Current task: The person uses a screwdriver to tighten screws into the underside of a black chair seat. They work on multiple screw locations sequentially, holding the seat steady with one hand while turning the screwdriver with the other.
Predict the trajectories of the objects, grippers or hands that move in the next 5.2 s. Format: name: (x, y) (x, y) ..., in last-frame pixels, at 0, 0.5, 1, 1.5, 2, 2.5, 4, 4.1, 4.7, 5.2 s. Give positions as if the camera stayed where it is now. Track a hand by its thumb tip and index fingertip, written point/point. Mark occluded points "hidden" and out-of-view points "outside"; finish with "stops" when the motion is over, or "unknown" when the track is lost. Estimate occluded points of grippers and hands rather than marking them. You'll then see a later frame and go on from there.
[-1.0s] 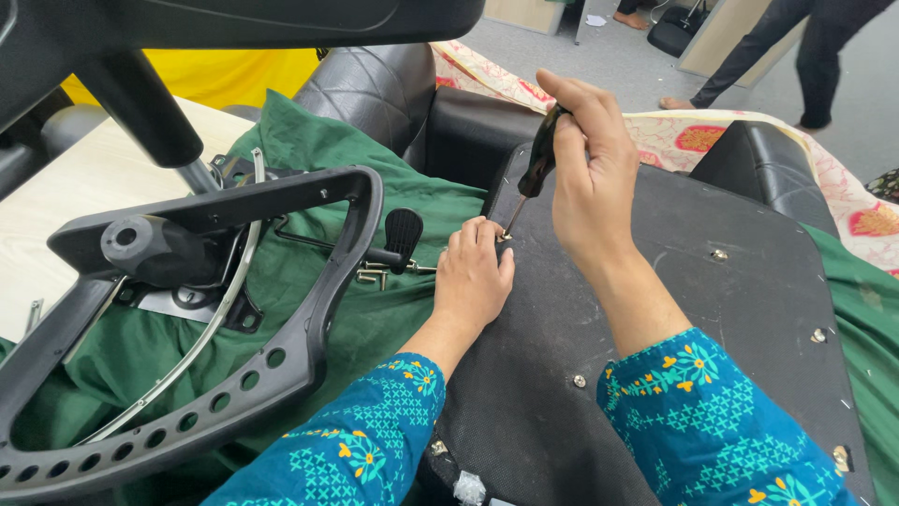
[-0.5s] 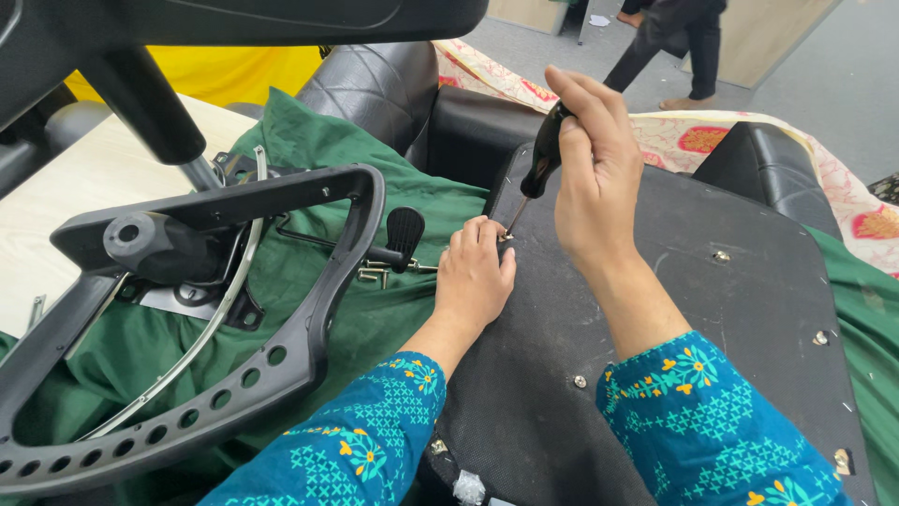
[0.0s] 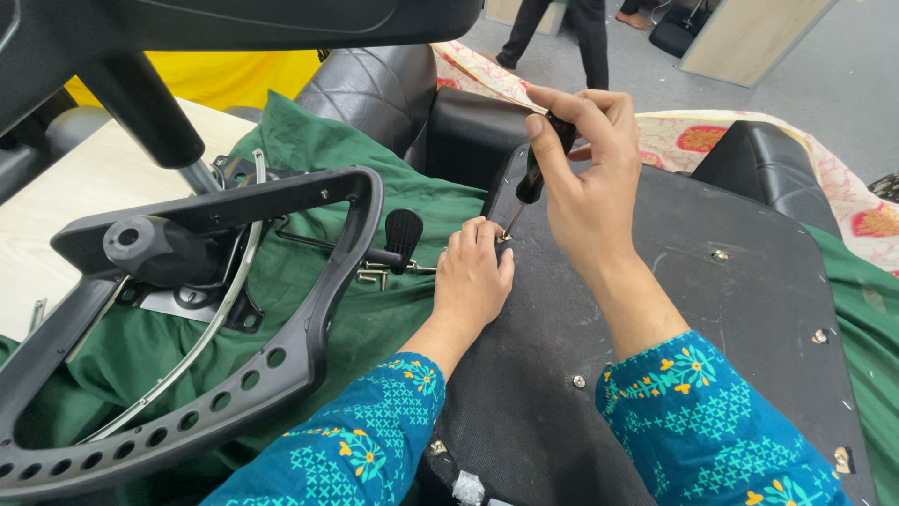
right hand: (538, 122)/(535, 91) (546, 117)/(547, 83) (557, 128)/(553, 95) (564, 121)/(561, 82) (571, 121)/(558, 80) (564, 123)/(547, 89) (540, 124)/(535, 95) (528, 125)/(531, 106) (558, 124)/(544, 84) (538, 127)/(554, 108)

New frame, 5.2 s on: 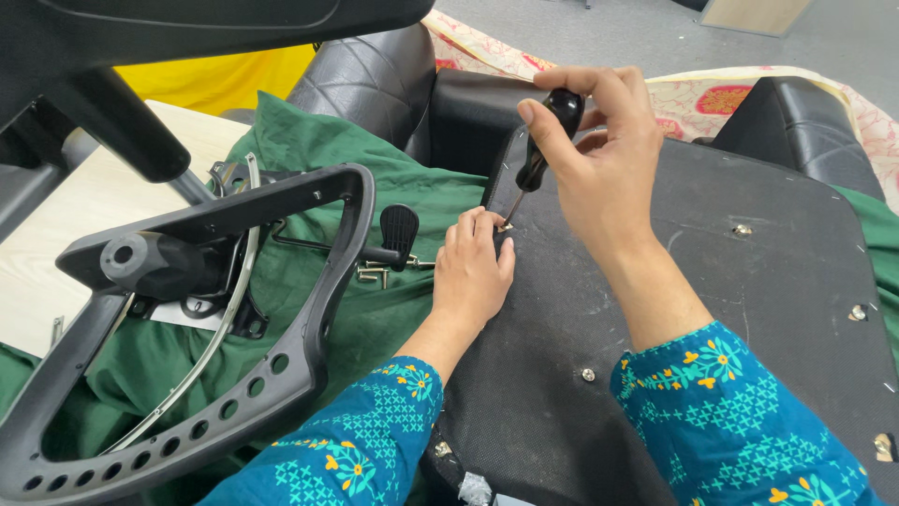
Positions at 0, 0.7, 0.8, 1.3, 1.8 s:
black-handled screwdriver: (535, 164) (654, 201) (671, 235) (648, 248) (609, 268)
right hand: (524, 108)/(541, 85) (690, 223)/(699, 228) (678, 251)/(692, 244) (671, 275)/(672, 250) (620, 319)/(618, 283)

